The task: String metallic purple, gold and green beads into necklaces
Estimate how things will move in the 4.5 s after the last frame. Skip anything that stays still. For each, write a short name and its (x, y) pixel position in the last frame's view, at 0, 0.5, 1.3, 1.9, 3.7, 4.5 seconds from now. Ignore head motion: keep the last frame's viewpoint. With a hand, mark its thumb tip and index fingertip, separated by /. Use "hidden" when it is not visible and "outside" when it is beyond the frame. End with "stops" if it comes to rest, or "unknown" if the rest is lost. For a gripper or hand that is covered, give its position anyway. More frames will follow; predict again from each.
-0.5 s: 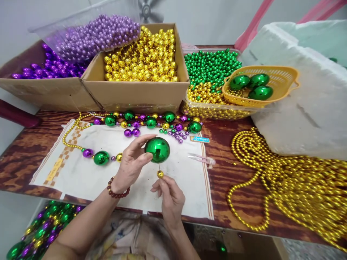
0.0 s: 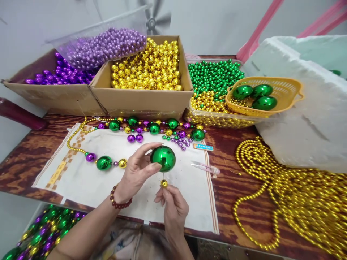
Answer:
large green bead: (163, 158) (159, 155) (159, 152) (158, 155) (152, 142) (152, 142)
large green bead: (242, 92) (242, 92) (242, 92) (242, 92) (265, 101) (177, 187)
long beading needle: (164, 176) (161, 171) (160, 173) (160, 174) (178, 172) (199, 155)
small gold bead: (164, 184) (161, 176) (163, 183) (161, 182) (182, 190) (189, 169)
left hand: (158, 164)/(160, 146) (157, 160)/(155, 143) (157, 154)/(157, 141) (158, 161)/(155, 143) (267, 103)/(266, 85) (172, 199)/(176, 176)
right hand: (165, 188)/(160, 190) (162, 183)/(157, 182) (164, 189)/(159, 191) (163, 187)/(158, 188) (185, 193)/(177, 200) (186, 176)/(183, 177)

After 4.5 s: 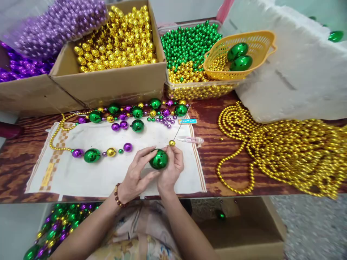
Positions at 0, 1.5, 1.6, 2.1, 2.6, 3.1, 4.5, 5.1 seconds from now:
large green bead: (158, 160) (123, 127) (125, 128) (141, 147) (157, 150) (175, 154) (156, 153) (155, 154)
long beading needle: (179, 128) (145, 154) (147, 154) (151, 136) (158, 138) (174, 141) (152, 143) (150, 144)
small gold bead: (172, 143) (151, 169) (151, 168) (155, 165) (160, 162) (174, 165) (164, 168) (164, 169)
left hand: (157, 171)/(158, 151) (119, 130)/(122, 115) (123, 132)/(125, 118) (142, 158)/(141, 137) (150, 149)/(155, 137) (158, 119)/(159, 121) (138, 125)/(142, 122) (139, 124)/(144, 126)
right hand: (170, 149)/(168, 151) (152, 173)/(150, 175) (152, 172)/(150, 174) (150, 162)/(147, 165) (160, 163)/(159, 166) (173, 166)/(171, 170) (166, 172)/(166, 178) (167, 172)/(166, 178)

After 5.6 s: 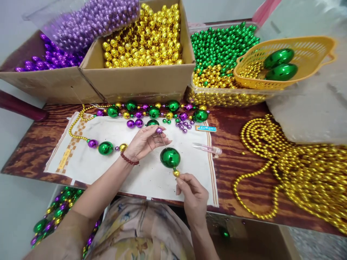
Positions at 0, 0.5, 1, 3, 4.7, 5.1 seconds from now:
large green bead: (170, 157) (171, 151) (175, 167) hidden (147, 151) (147, 151)
long beading needle: (165, 146) (184, 151) (205, 157) hidden hidden (199, 157)
small gold bead: (176, 173) (166, 164) (160, 169) hidden (142, 152) (142, 152)
small lavender bead: (159, 131) hidden hidden hidden (163, 155) (163, 155)
left hand: (159, 126)/(163, 129) (173, 134)/(175, 136) (192, 163)/(190, 169) (162, 155)/(158, 153) (185, 52)/(182, 46) (195, 71)/(198, 66)
right hand: (179, 177)/(177, 183) (166, 167)/(165, 172) (218, 150)/(215, 153) (329, 223)/(343, 211) unknown

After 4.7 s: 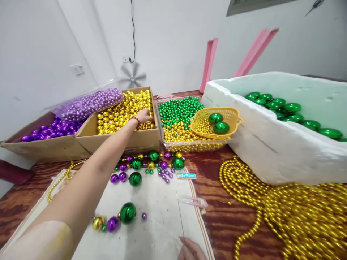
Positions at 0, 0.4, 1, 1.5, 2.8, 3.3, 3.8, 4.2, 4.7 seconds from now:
long beading needle: hidden (178, 216) (196, 181) (198, 188) (155, 226) (157, 228) (155, 233) (152, 225) (162, 198)
large gold bead: hidden (148, 144) (177, 235) (168, 222) (145, 194) (150, 203) (144, 212) (140, 203) (161, 215)
left hand: (153, 119)/(151, 116) (146, 144)/(150, 138) (172, 225)/(176, 223) (166, 226)/(168, 214) (143, 196)/(145, 184) (147, 208)/(148, 191) (143, 222)/(143, 200) (138, 209)/(139, 192) (157, 228)/(159, 205)

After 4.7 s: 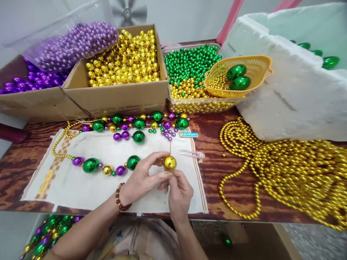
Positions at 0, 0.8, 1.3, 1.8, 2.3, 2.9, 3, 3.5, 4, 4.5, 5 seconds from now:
long beading needle: (170, 151) (175, 155) (166, 160) (165, 160) (168, 152) (172, 150) (170, 150) (188, 133) (180, 148) (172, 162) (156, 159)
large gold bead: (170, 163) (178, 167) (171, 173) (170, 172) (170, 169) (172, 166) (171, 167) (180, 152) (187, 155) (171, 178) (160, 178)
small green bead: (155, 131) (162, 130) (158, 140) (154, 139) (167, 160) (170, 158) (169, 159) (184, 144) (195, 150) (172, 171) (158, 171)
large purple bead: (117, 136) (117, 136) (117, 136) (117, 136) (117, 136) (136, 146) (140, 149) (167, 162) (173, 165) (160, 151) (153, 139)
left hand: (168, 172)/(170, 155) (160, 132)/(160, 133) (157, 138)/(162, 134) (155, 139)/(158, 133) (161, 153)/(164, 140) (124, 137)/(128, 132) (125, 137)/(126, 130) (164, 170)/(177, 161) (175, 172)/(175, 158) (160, 158)/(162, 146) (153, 142)/(150, 131)
right hand: (170, 173)/(165, 176) (181, 179)/(176, 178) (176, 183)/(172, 186) (174, 183)/(170, 184) (171, 175)/(169, 179) (171, 174)/(170, 175) (170, 175)/(170, 176) (175, 160)/(173, 161) (180, 161)/(179, 162) (172, 187)/(169, 192) (163, 187)/(159, 191)

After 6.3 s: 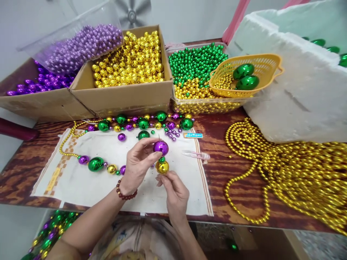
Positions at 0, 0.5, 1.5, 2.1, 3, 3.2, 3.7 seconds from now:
large green bead: (144, 136) (144, 136) (144, 136) (171, 139) (173, 144) stops
long beading needle: (159, 139) (170, 142) (185, 143) (170, 146) (169, 149) (178, 153) (200, 162)
large gold bead: (162, 167) (174, 169) (187, 170) (183, 178) (180, 178) (173, 174) (176, 185)
small green bead: (162, 160) (173, 162) (186, 163) (179, 167) (176, 168) (172, 164) (185, 181)
large purple bead: (160, 148) (175, 152) (189, 153) (176, 156) (173, 157) (173, 155) (197, 179)
small gold bead: hidden hidden hidden (167, 138) (167, 141) (172, 145) hidden
left hand: (160, 153)/(158, 141) (170, 157)/(171, 145) (190, 94)/(194, 93) (167, 136)/(172, 134) (166, 139)/(169, 137) (173, 143)/(175, 143) (210, 171)/(206, 175)
right hand: (163, 177)/(159, 179) (173, 174)/(171, 177) (187, 175)/(182, 178) (188, 187)/(186, 195) (185, 188)/(183, 193) (176, 183)/(174, 188) (208, 166)/(204, 164)

